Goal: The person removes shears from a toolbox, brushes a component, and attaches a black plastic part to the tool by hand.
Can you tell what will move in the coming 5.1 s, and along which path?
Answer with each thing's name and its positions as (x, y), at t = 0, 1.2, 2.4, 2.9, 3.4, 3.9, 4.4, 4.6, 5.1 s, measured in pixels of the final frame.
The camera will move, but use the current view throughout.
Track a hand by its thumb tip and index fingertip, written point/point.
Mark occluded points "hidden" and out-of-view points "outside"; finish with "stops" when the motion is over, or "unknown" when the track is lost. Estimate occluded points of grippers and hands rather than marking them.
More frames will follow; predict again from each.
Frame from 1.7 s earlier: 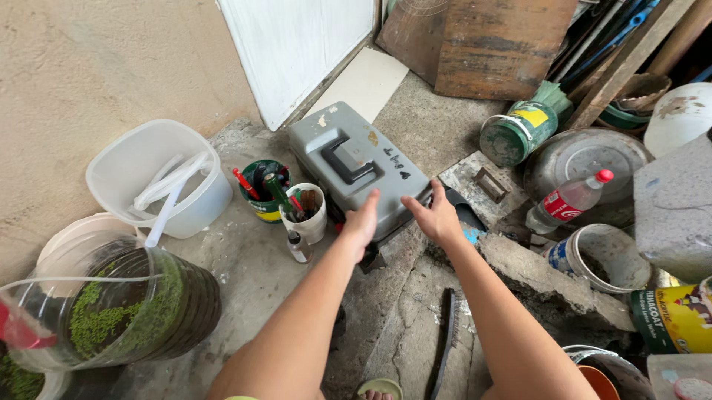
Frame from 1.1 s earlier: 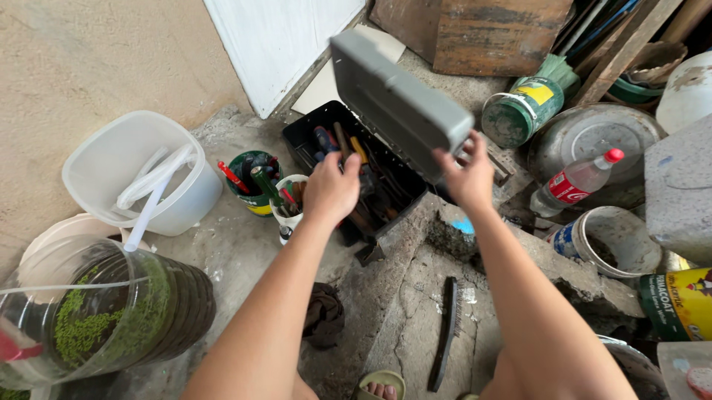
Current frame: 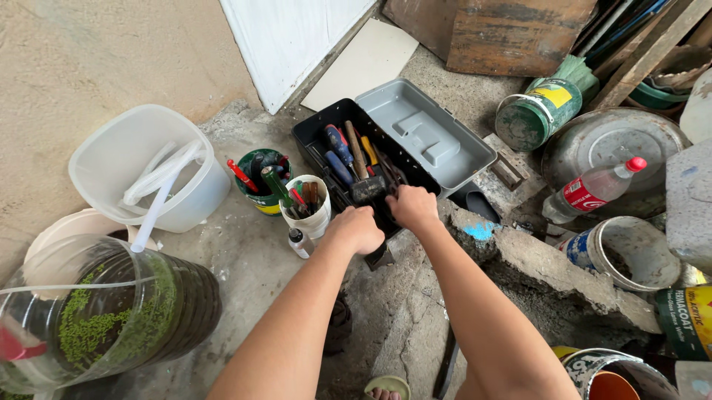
rusty metal shears: hidden (483, 164) (521, 190) (491, 217) (504, 209) (484, 211) (501, 201) (496, 207) (464, 242)
left hand: (374, 235)/(369, 216) (491, 259)/(484, 232) (500, 263)/(498, 265) (491, 233)/(480, 235) (471, 218)/(462, 229) (478, 243)/(461, 235) (499, 285)/(481, 248) (485, 284)/(470, 263) (489, 297)/(479, 283)
right hand: (387, 199)/(402, 201) (531, 220)/(503, 214) (538, 224)/(506, 231) (516, 239)/(487, 248) (534, 234)/(514, 234) (504, 243)/(499, 243) (531, 227)/(528, 235) (533, 228)/(535, 232) (479, 246)/(483, 246)

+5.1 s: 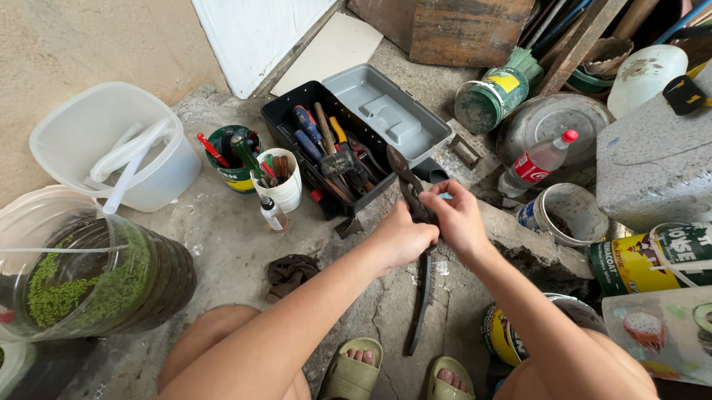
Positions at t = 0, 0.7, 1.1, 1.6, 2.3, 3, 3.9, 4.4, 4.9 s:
rusty metal shears: (413, 193) (402, 202) (403, 225) (443, 243) (435, 283) (432, 299) (430, 291) (432, 302) (430, 303)
long black wire brush: (424, 300) (424, 300) (424, 300) (424, 300) (429, 273) (428, 284) (460, 297) (449, 269) (447, 269)
left hand: (433, 236)/(426, 228) (427, 250)/(423, 252) (427, 273)/(421, 253) (453, 286)/(435, 256) (413, 316)/(397, 296) (413, 328)/(401, 302) (422, 329)/(429, 298) (419, 310)/(426, 279) (414, 310)/(419, 278)
right hand: (426, 196)/(429, 197) (404, 216)/(417, 216) (405, 243)/(410, 217) (431, 248)/(443, 234) (430, 309)/(445, 287) (429, 327)/(450, 308) (432, 333)/(450, 307) stops

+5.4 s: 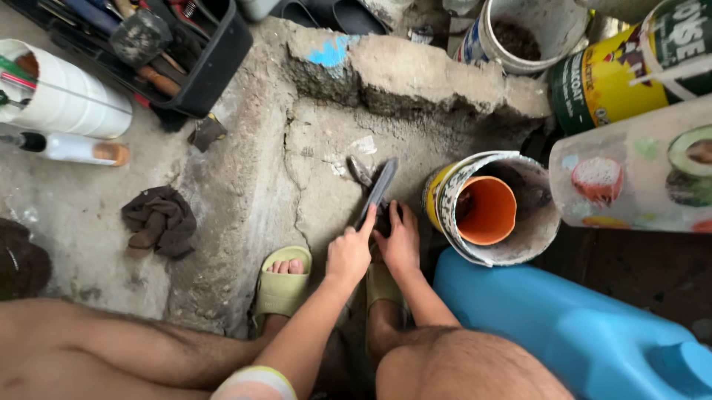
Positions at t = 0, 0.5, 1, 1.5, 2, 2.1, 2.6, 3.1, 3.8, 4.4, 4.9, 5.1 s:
rusty metal shears: (368, 187) (369, 201) (349, 181) (347, 187) (342, 175) (346, 185) (347, 184) (352, 190) (353, 189) (348, 187) (349, 182) (355, 187)
long black wire brush: (376, 196) (358, 171) (321, 159) (323, 161) (355, 186) (331, 157) (334, 169) (338, 176) (347, 170) (331, 173) (328, 158) (338, 166)
left hand: (361, 224)/(365, 191) (352, 209)/(350, 182) (328, 198)/(319, 165) (333, 210)/(328, 172) (347, 229)/(354, 192) (342, 215)/(336, 169) (331, 215)/(339, 178) (336, 213)/(326, 173) (328, 202)/(325, 162) (332, 214)/(323, 173) (334, 210)/(326, 168) (337, 217)/(343, 177)
right hand: (374, 233)/(394, 201) (367, 234)/(399, 207) (358, 223)/(377, 199) (356, 219)/(374, 198) (354, 221)/(370, 198) (353, 224)/(371, 201) (352, 220)/(371, 199) (355, 224)/(374, 204) (353, 219)/(372, 202) stops

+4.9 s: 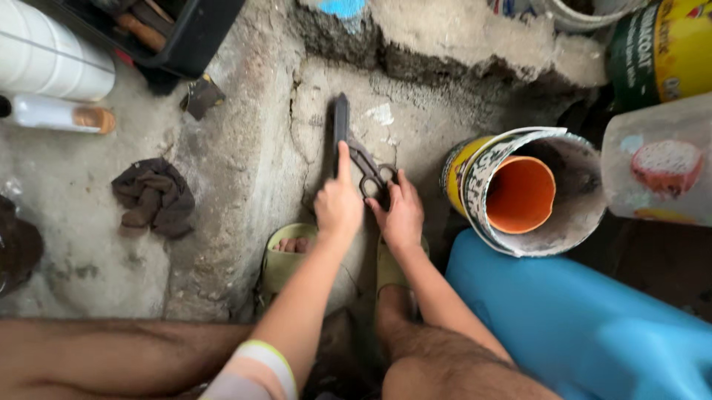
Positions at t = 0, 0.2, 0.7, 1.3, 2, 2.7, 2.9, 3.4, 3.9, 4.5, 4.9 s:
rusty metal shears: (363, 161) (368, 167) (362, 159) (364, 163) (368, 161) (372, 15) hidden hidden hidden hidden hidden
long black wire brush: (340, 136) (351, 145) (360, 153) (347, 132) (318, 121) (298, 188) stops
left hand: (347, 191)/(339, 146) (350, 199)/(356, 156) (349, 204)/(362, 164) (346, 183)/(351, 141) (325, 163)/(306, 127) (344, 95)/(336, 59) outside unknown
right hand: (370, 204)/(391, 186) (371, 200)/(391, 182) (370, 202)/(390, 182) (372, 199)/(392, 181) (367, 204)/(400, 165) (355, 144)/(400, 71) unknown

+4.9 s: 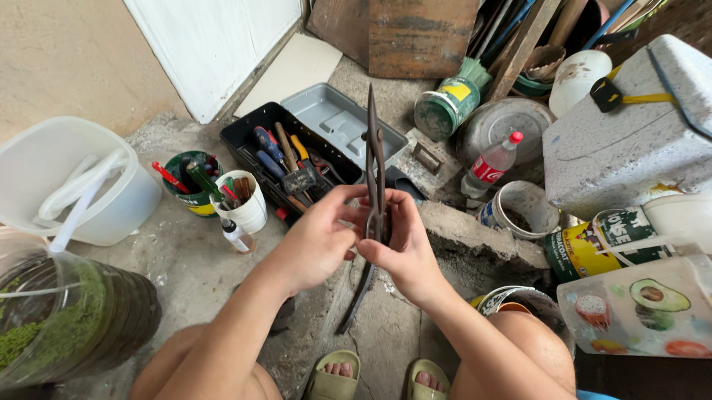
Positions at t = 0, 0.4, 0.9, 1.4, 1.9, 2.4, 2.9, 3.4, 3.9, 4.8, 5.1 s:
rusty metal shears: (375, 167) (371, 172) (368, 178) (368, 178) (360, 192) (347, 195) (334, 203) (327, 218) (365, 200) (382, 163) (380, 173)
small dark sandpaper piece: (310, 240) (310, 240) (310, 240) (310, 240) (310, 240) (310, 240) (310, 240) (310, 240) (318, 247) (409, 182) (401, 188)
left hand: (361, 232)/(374, 194) (366, 212)/(366, 193) (339, 187)/(360, 193) (327, 183)/(335, 197) (328, 182)/(336, 192) (323, 186)/(326, 197) (269, 156)/(263, 165) (308, 254)/(298, 237) (317, 260)/(312, 249) (419, 208)/(425, 186) (400, 195)/(398, 185)
right hand: (364, 246)/(373, 198) (352, 248)/(378, 199) (351, 248)/(378, 201) (350, 246)/(380, 199) (348, 258)/(377, 208) (336, 258)/(366, 210) (331, 260)/(360, 214) (334, 269)/(352, 225) (361, 249)/(385, 206) (385, 246)/(444, 161) (383, 249)/(435, 165)

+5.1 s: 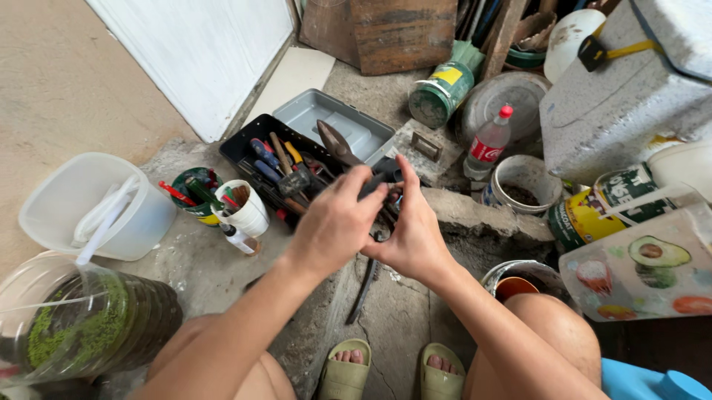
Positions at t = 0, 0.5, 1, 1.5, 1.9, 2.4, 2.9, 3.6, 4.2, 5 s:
rusty metal shears: (353, 162) (363, 201) (351, 191) (351, 193) (356, 199) (348, 196) (343, 184) (350, 192) (321, 168) (343, 194)
small dark sandpaper piece: (378, 176) (348, 165) (321, 156) (317, 158) (316, 160) (314, 162) (313, 160) (321, 178) (352, 187) (317, 163)
left hand: (372, 182)/(370, 172) (354, 177)/(355, 169) (348, 181)/(343, 188) (345, 187)/(338, 186) (347, 184)/(344, 180) (343, 188)/(335, 188) (340, 181)/(336, 179) (345, 193)/(341, 192) (356, 187)/(345, 195) (338, 180)/(333, 185)
right hand: (365, 235)/(404, 148) (356, 243)/(387, 157) (356, 250)/(384, 163) (358, 250)/(386, 165) (352, 247)/(380, 161) (353, 251)/(375, 166) (353, 243)/(377, 159) (352, 248)/(377, 161) (348, 242)/(370, 153) (350, 252)/(371, 164)

